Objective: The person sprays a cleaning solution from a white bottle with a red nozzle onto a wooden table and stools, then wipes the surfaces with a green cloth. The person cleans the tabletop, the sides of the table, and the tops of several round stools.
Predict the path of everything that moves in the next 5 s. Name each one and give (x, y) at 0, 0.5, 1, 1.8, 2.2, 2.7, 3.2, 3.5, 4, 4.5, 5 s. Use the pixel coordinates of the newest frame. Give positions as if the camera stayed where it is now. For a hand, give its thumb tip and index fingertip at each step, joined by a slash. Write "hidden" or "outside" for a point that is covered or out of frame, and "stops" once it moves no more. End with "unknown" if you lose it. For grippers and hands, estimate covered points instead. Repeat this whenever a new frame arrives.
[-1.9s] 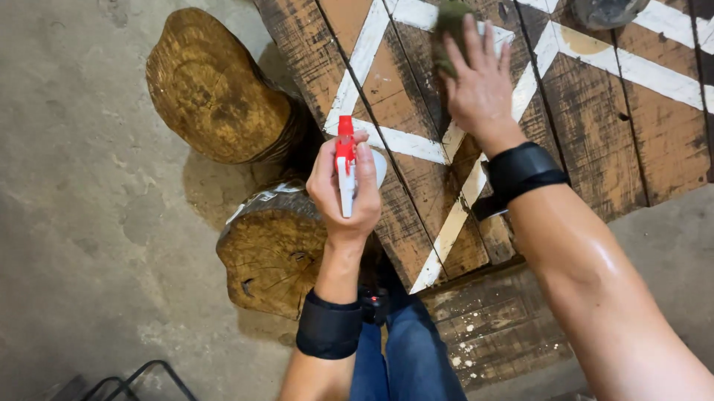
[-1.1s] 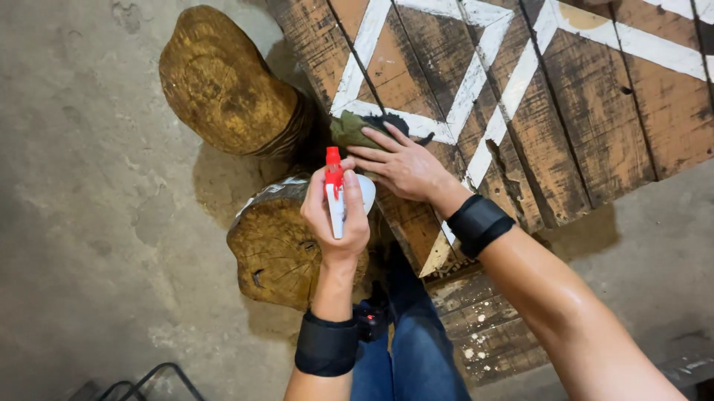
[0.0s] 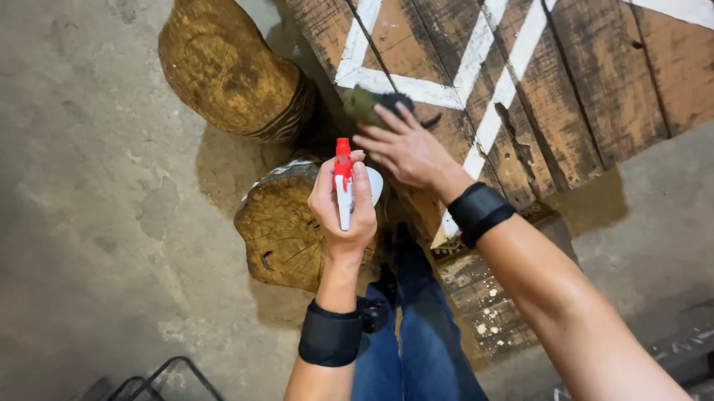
white spray bottle with red nozzle: (347, 185) (372, 241) (380, 276) (389, 275) (392, 277) (441, 329) (497, 300) (482, 245) (492, 243) (493, 288) (421, 208)
green cloth: (375, 107) (429, 171) (475, 166) (463, 165) (474, 160) (536, 197) (573, 237) (573, 232) (590, 248) (602, 222) (524, 81)
left hand: (358, 166)/(356, 156) (385, 224)/(384, 211) (394, 261)/(393, 248) (404, 260)/(402, 247) (407, 262)/(403, 249) (456, 314)/(451, 302) (520, 290)/(508, 291) (505, 241)/(485, 242) (517, 238)/(491, 247) (517, 279)/(506, 275) (441, 189)/(433, 192)
right hand: (371, 159)/(354, 137) (464, 159)/(438, 155) (564, 154)/(531, 147) (469, 152)/(493, 131) (478, 160)/(515, 153) (552, 207)/(562, 184) (598, 252)/(583, 229) (596, 252)/(579, 232) (617, 266)/(600, 235) (624, 230)/(604, 206) (482, 95)/(515, 56)

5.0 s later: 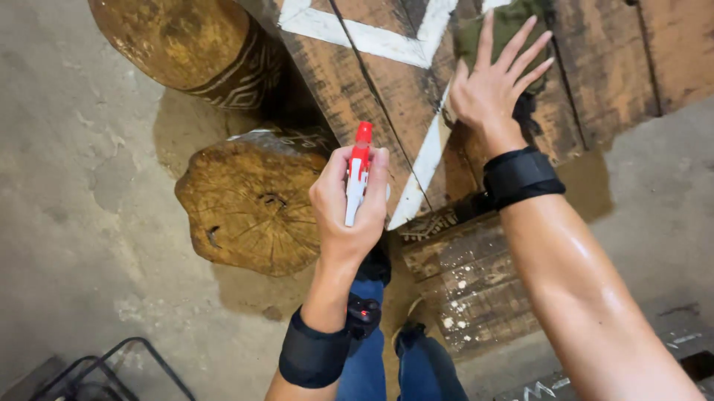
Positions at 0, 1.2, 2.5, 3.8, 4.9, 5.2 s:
white spray bottle with red nozzle: (358, 176) (331, 198) (370, 254) (392, 259) (406, 297) (409, 298)
green cloth: (502, 47) (342, 38) (461, 28) (499, 65) (456, 144) (503, 92)
left hand: (382, 153)/(374, 159) (343, 172)/(344, 169) (383, 233)/(380, 228) (408, 238)/(403, 238) (423, 281)/(419, 276) (426, 280)/(422, 276)
right hand: (455, 62)/(493, 17) (317, 73)/(309, 20) (428, 69)/(431, 25) (501, 105)/(501, 68) (451, 182)/(433, 147) (492, 131)/(497, 98)

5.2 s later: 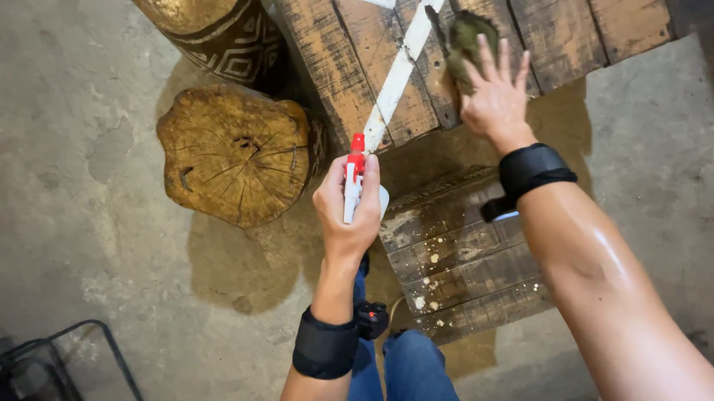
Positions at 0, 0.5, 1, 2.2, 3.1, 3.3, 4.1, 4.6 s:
white spray bottle with red nozzle: (355, 182) (340, 175) (302, 219) hidden hidden hidden outside outside
green cloth: (471, 49) (423, 98) (336, 153) outside outside outside outside outside
left hand: (371, 158)/(370, 162) (354, 151)/(353, 157) (316, 191)/(315, 199) unknown
right hand: (463, 88)/(466, 57) (407, 136)/(405, 103) (343, 181)/(329, 164) outside outside outside outside outside

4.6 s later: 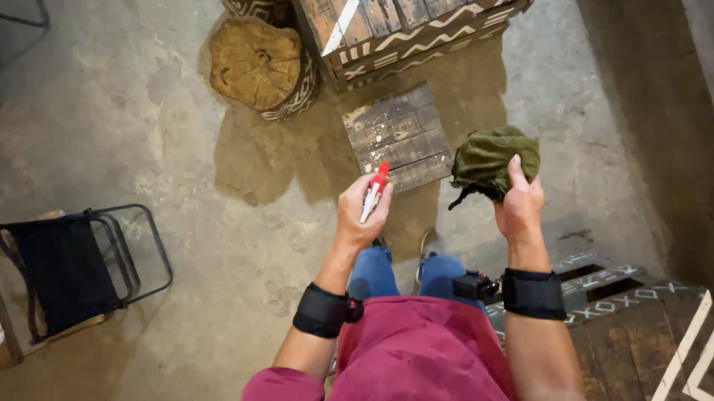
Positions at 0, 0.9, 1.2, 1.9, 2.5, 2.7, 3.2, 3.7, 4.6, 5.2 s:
white spray bottle with red nozzle: (374, 195) (389, 163) (388, 159) (373, 148) (339, 135) (341, 133) (330, 133) (343, 127) (356, 121) (345, 138)
green cloth: (493, 162) (442, 138) (435, 142) (433, 111) (427, 93) (411, 103) (384, 109) (366, 114) (429, 88) (361, 123)
left hand: (390, 186)/(383, 179) (403, 156)/(392, 156) (402, 153)/(387, 160) (384, 147)/(375, 150) (348, 125)/(343, 129) (351, 124)/(346, 127) (337, 125)/(330, 123) (351, 119)/(345, 116) (362, 113)/(357, 111) (351, 130)/(344, 127)
right hand: (518, 156)/(511, 141) (454, 137)/(454, 127) (445, 143)/(444, 135) (431, 111)/(439, 105) (421, 111)/(422, 87) (398, 117)/(397, 91) (367, 128)/(360, 106) (369, 138)/(353, 123) (421, 114)/(419, 86) (361, 151)/(350, 138)

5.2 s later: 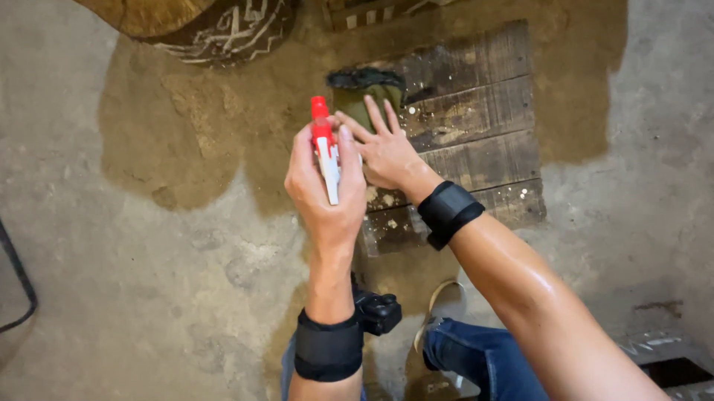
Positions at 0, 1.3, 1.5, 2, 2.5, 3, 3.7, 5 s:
white spray bottle with red nozzle: (326, 151) (309, 191) (302, 193) (339, 251) outside outside (447, 328) (360, 259)
green cloth: (367, 99) (405, 111) (370, 129) (392, 188) outside outside (582, 210) (392, 182)
left hand: (344, 131)/(326, 119) (324, 170)/(312, 161) (317, 175)/(305, 164) (358, 227)/(341, 212) unknown
right hand: (359, 158)/(340, 128) (385, 164)/(366, 124) (361, 191)/(332, 156) (414, 177)/(406, 163) outside/(681, 399) outside/(658, 332) (593, 218)/(579, 195) (400, 217)/(378, 180)

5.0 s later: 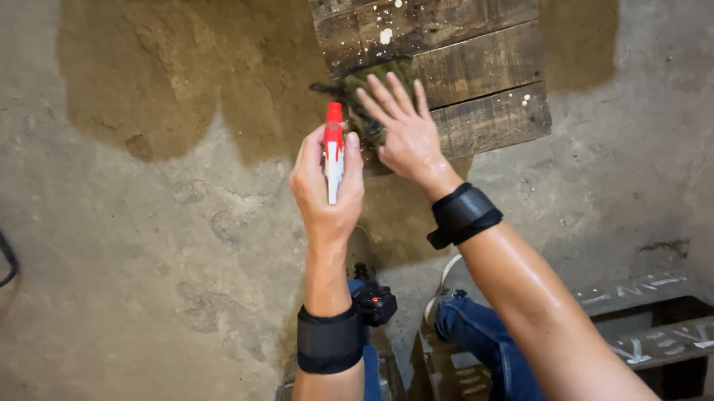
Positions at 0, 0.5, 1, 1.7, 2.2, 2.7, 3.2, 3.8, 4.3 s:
white spray bottle with red nozzle: (334, 155) (388, 172) (351, 185) (296, 214) outside hidden hidden hidden hidden
green cloth: (375, 95) (511, 66) (481, 109) (353, 165) (470, 285) hidden hidden hidden hidden
left hand: (350, 138)/(337, 125) (408, 158)/(396, 146) (366, 170)/(354, 159) (310, 194)/(295, 182) unknown
right hand: (386, 139)/(358, 91) (494, 119)/(506, 53) (440, 153)/(457, 95) (352, 210)/(322, 177) (554, 260)/(484, 236) unknown

